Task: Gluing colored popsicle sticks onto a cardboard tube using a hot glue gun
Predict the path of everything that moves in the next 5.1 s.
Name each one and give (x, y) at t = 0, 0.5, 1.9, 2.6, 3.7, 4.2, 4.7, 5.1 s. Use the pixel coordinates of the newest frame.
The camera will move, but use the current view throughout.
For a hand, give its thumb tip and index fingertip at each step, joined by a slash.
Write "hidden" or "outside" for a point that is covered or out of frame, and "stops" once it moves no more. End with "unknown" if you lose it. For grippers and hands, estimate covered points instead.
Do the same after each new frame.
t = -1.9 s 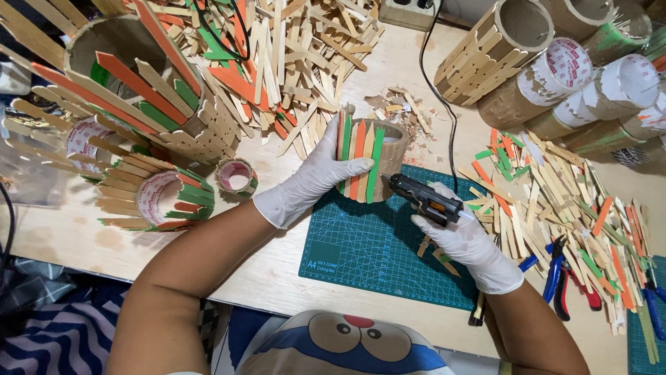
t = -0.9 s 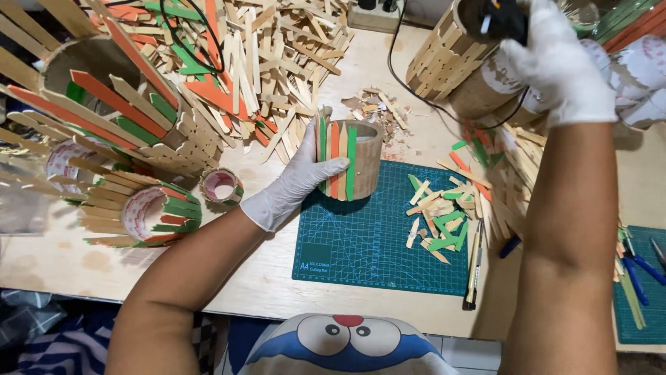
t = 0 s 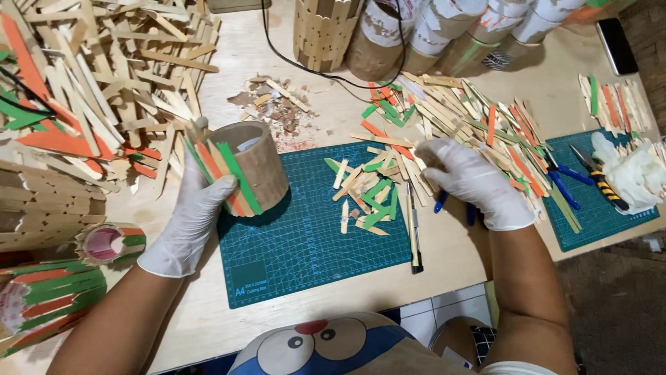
cardboard tube partly covered with colored sticks: (242, 170) (247, 172) (255, 172) stops
left hand: (241, 178)/(203, 121) (247, 182)/(204, 121) (253, 181)/(212, 126) stops
right hand: (424, 174)/(419, 151) (441, 164)/(426, 126) (282, 195)/(274, 123) (273, 195)/(267, 128) (278, 214)/(273, 140) (273, 220)/(267, 151) stops

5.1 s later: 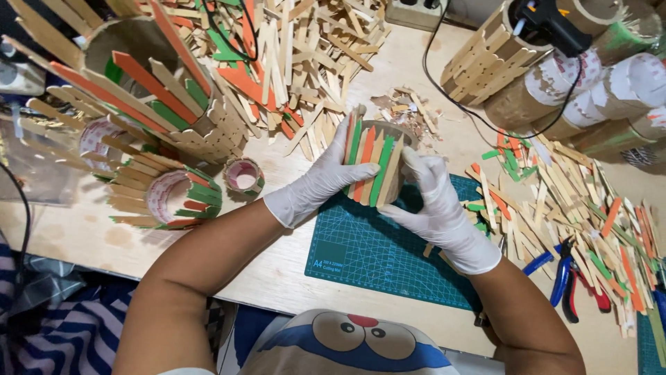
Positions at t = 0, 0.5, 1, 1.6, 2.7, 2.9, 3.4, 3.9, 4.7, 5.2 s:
black hot glue gun: (552, 25) (552, 25) (552, 25) (552, 25) (552, 25) (552, 25) (552, 25) (552, 25) (537, 14) (556, 6)
plain pointed popsicle stick: (390, 172) (390, 171) (390, 170) (390, 170) (378, 170) (378, 170) (379, 172) (381, 173) (376, 166) (375, 165)
left hand: (377, 169)/(356, 108) (376, 169)/(354, 109) (376, 170)/(355, 111) (376, 170)/(354, 109) (372, 181)/(338, 100) (371, 180)/(338, 99) (372, 183)/(339, 99) (377, 184)/(340, 100) (371, 180)/(343, 98) (371, 179)/(341, 98)
right hand: (373, 205)/(403, 144) (374, 205)/(401, 144) (377, 204)/(404, 141) (375, 204)/(403, 140) (395, 188)/(390, 157) (396, 186)/(388, 157) (396, 186)/(387, 161) (397, 185)/(395, 159) (553, 63)/outside (565, 46)/outside

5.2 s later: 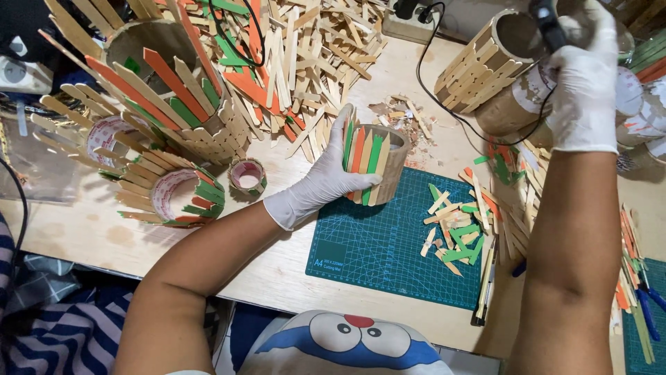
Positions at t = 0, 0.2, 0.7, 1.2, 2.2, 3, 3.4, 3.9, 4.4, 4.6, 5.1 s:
black hot glue gun: (549, 25) (602, 32) (511, 171) (445, 196) (431, 203) stops
right hand: (557, 62)/outside (594, 66)/(631, 4) (485, 202)/(513, 164) (430, 232)/(434, 199) (421, 227)/(427, 198) (417, 220)/(426, 191) (417, 217)/(424, 187) (411, 220)/(420, 186) stops

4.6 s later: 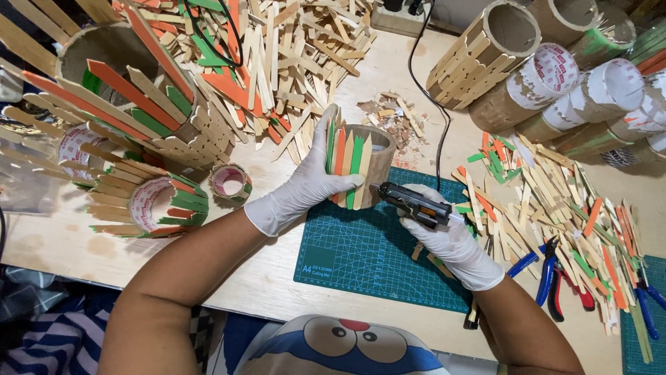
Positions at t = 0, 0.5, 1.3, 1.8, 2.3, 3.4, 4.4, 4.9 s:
black hot glue gun: (417, 204) (418, 204) (414, 205) (465, 160) (517, 20) (518, 30) stops
orange popsicle stick: hidden hidden hidden hidden hidden (494, 177) (530, 173) (548, 172)
right hand: (400, 219)/(408, 184) (398, 219)/(405, 186) (403, 220)/(408, 187) (463, 189)/(467, 141) (520, 39)/(532, 6) (503, 197)/(497, 178) (538, 185)/(542, 167) (533, 189)/(551, 173)

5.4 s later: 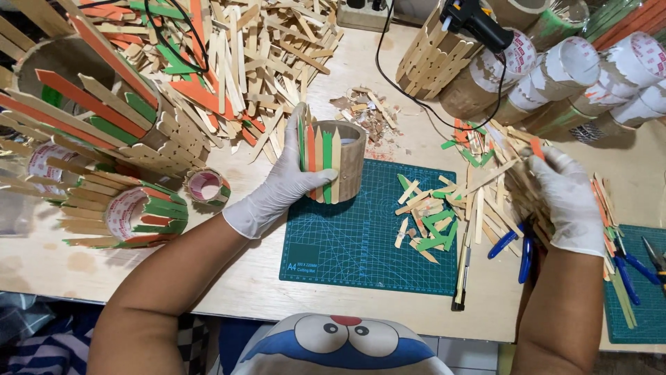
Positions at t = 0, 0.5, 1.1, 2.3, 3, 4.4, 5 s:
orange popsicle stick: (538, 152) (542, 177) (492, 151) stops
orange pointed popsicle stick: hidden hidden hidden (394, 178) (352, 173) (344, 167) (344, 166)
right hand: (530, 163)/(530, 148) (545, 164)/(527, 162) (530, 171)/(534, 140) (381, 186)/(387, 172) (348, 176)/(357, 126) (338, 199)/(349, 141) (337, 201)/(346, 144)

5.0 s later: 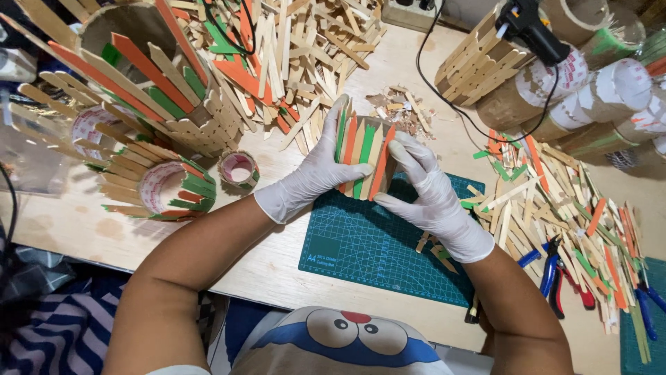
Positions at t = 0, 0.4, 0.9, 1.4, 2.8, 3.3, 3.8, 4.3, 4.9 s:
black hot glue gun: (533, 32) (533, 32) (533, 32) (533, 32) (533, 32) (524, 18) (583, 19) (443, 192) (429, 199)
plain pointed popsicle stick: (373, 161) (371, 163) (372, 164) (371, 160) (363, 159) (366, 159) (365, 160) (364, 161) (358, 159)
orange pointed popsicle stick: (382, 162) (380, 165) (382, 165) (380, 163) (373, 160) (374, 161) (374, 162) (374, 164) (368, 161)
right hand: (370, 197)/(388, 140) (370, 199)/(388, 142) (369, 197)/(388, 141) (370, 199)/(388, 140) (458, 142)/(451, 94) (539, 68)/outside (569, 66)/outside (432, 211)/(437, 185) (418, 215)/(423, 200)

